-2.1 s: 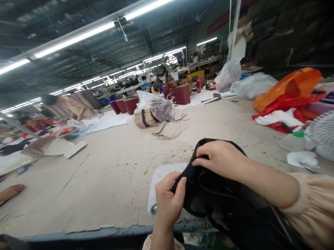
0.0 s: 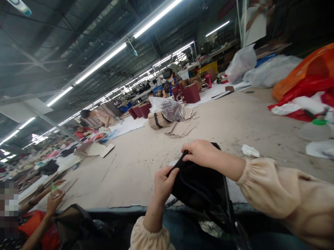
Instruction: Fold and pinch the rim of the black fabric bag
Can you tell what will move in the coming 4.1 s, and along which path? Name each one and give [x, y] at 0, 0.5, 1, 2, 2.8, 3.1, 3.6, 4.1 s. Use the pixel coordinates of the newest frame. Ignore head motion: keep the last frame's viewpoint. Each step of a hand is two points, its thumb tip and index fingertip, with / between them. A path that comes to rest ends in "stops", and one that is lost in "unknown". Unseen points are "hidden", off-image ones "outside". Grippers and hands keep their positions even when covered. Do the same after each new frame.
left hand: [177, 169]/[179, 173] [179, 169]/[180, 172] [181, 159]/[180, 166] [190, 159]/[187, 163] [190, 153]/[189, 158] [191, 153]/[191, 160] [192, 154]/[191, 161] [194, 153]/[199, 150]
right hand: [184, 158]/[183, 153] [185, 158]/[184, 155] [191, 153]/[188, 148] [191, 151]/[191, 149] [201, 148]/[198, 143] [202, 145]/[203, 145] stops

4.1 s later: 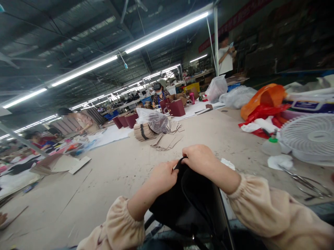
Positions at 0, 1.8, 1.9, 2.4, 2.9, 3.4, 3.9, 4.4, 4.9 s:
black fabric bag: [188, 201] [194, 207] [191, 214] [187, 200] [185, 198] [197, 195] [189, 196] [187, 193] [188, 193]
right hand: [184, 160]/[186, 158] [226, 176]/[215, 165] [216, 174]/[207, 162] [206, 167]/[201, 164] [205, 165]/[202, 167] [208, 168]/[201, 159] [207, 163]/[202, 164] [206, 163]/[203, 166] [206, 163]/[204, 167]

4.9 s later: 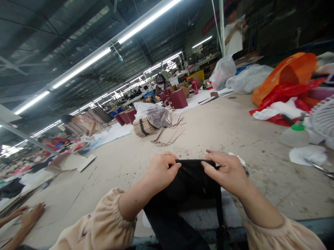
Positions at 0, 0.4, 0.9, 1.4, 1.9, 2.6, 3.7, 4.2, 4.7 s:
black fabric bag: [183, 200] [182, 200] [182, 200] [181, 199] [180, 201] [183, 196] [182, 193] [179, 197] [179, 198]
left hand: [179, 164]/[177, 173] [179, 164]/[177, 173] [180, 164]/[178, 172] [180, 164]/[177, 173] [180, 165]/[177, 173] [175, 162]/[172, 167] [175, 159]/[171, 165] stops
right hand: [206, 162]/[204, 166] [207, 164]/[200, 165] [196, 164]/[195, 166] [195, 167]/[193, 154] [188, 164]/[190, 167] [198, 161]/[201, 164] [197, 160]/[201, 165] [187, 165]/[187, 159] [178, 163]/[184, 164]

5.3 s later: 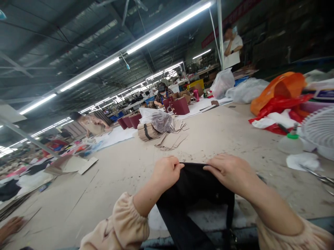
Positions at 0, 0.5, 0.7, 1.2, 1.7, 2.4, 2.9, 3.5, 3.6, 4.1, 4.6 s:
black fabric bag: [193, 200] [193, 199] [194, 196] [202, 194] [202, 194] [204, 197] [207, 197] [224, 198] stops
left hand: [182, 164]/[179, 169] [183, 165]/[181, 170] [184, 172]/[178, 175] [187, 161]/[182, 168] [187, 160]/[182, 166] [186, 160]/[181, 167] [185, 169]/[184, 165] [200, 164]/[198, 161] [200, 162]/[196, 163] [197, 158]/[193, 163] [197, 157]/[192, 162]
right hand: [206, 166]/[210, 169] [193, 165]/[192, 163] [192, 162]/[194, 165] [204, 161]/[205, 165] [202, 161]/[201, 159] [193, 161]/[195, 163] [195, 159]/[197, 164] [211, 157]/[212, 162] stops

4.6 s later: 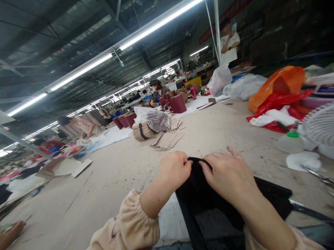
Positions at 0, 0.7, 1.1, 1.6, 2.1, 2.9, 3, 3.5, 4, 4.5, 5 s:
black fabric bag: [219, 208] [218, 208] [219, 207] [219, 208] [220, 209] [221, 211] [222, 210] [221, 204] [219, 194] [212, 188] [180, 206]
left hand: [191, 161]/[186, 166] [189, 161]/[185, 167] [184, 170]/[182, 159] [174, 173]/[179, 162] [182, 169]/[181, 166] [186, 168]/[187, 173] [184, 167]/[184, 174] [181, 165]/[180, 172] [179, 165]/[179, 173] [176, 169]/[178, 178] [162, 191]/[160, 202]
right hand: [204, 162]/[205, 166] [198, 161]/[198, 165] [198, 160]/[199, 165] [199, 160]/[200, 165] [199, 159]/[200, 163] [199, 159]/[200, 164] [199, 160]/[200, 164] [199, 160]/[199, 164] [199, 159]/[197, 167] [195, 163]/[196, 170] [186, 181]/[185, 185]

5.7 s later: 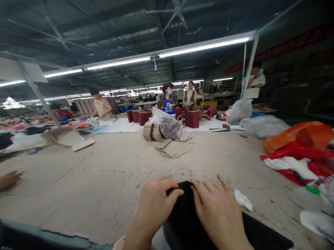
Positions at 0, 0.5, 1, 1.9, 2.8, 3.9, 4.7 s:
black fabric bag: [209, 229] [211, 237] [214, 238] [212, 233] [217, 234] [222, 240] [222, 234]
left hand: [180, 189]/[182, 192] [178, 185]/[180, 189] [177, 184]/[178, 189] [178, 186]/[179, 191] [176, 185]/[176, 192] [175, 187]/[176, 195] [171, 196]/[177, 195]
right hand: [196, 187]/[192, 182] [198, 184]/[196, 182] [197, 184]/[195, 184] [191, 183]/[191, 183] [203, 193]/[196, 181] [181, 212]/[180, 217] [181, 215]/[179, 220]

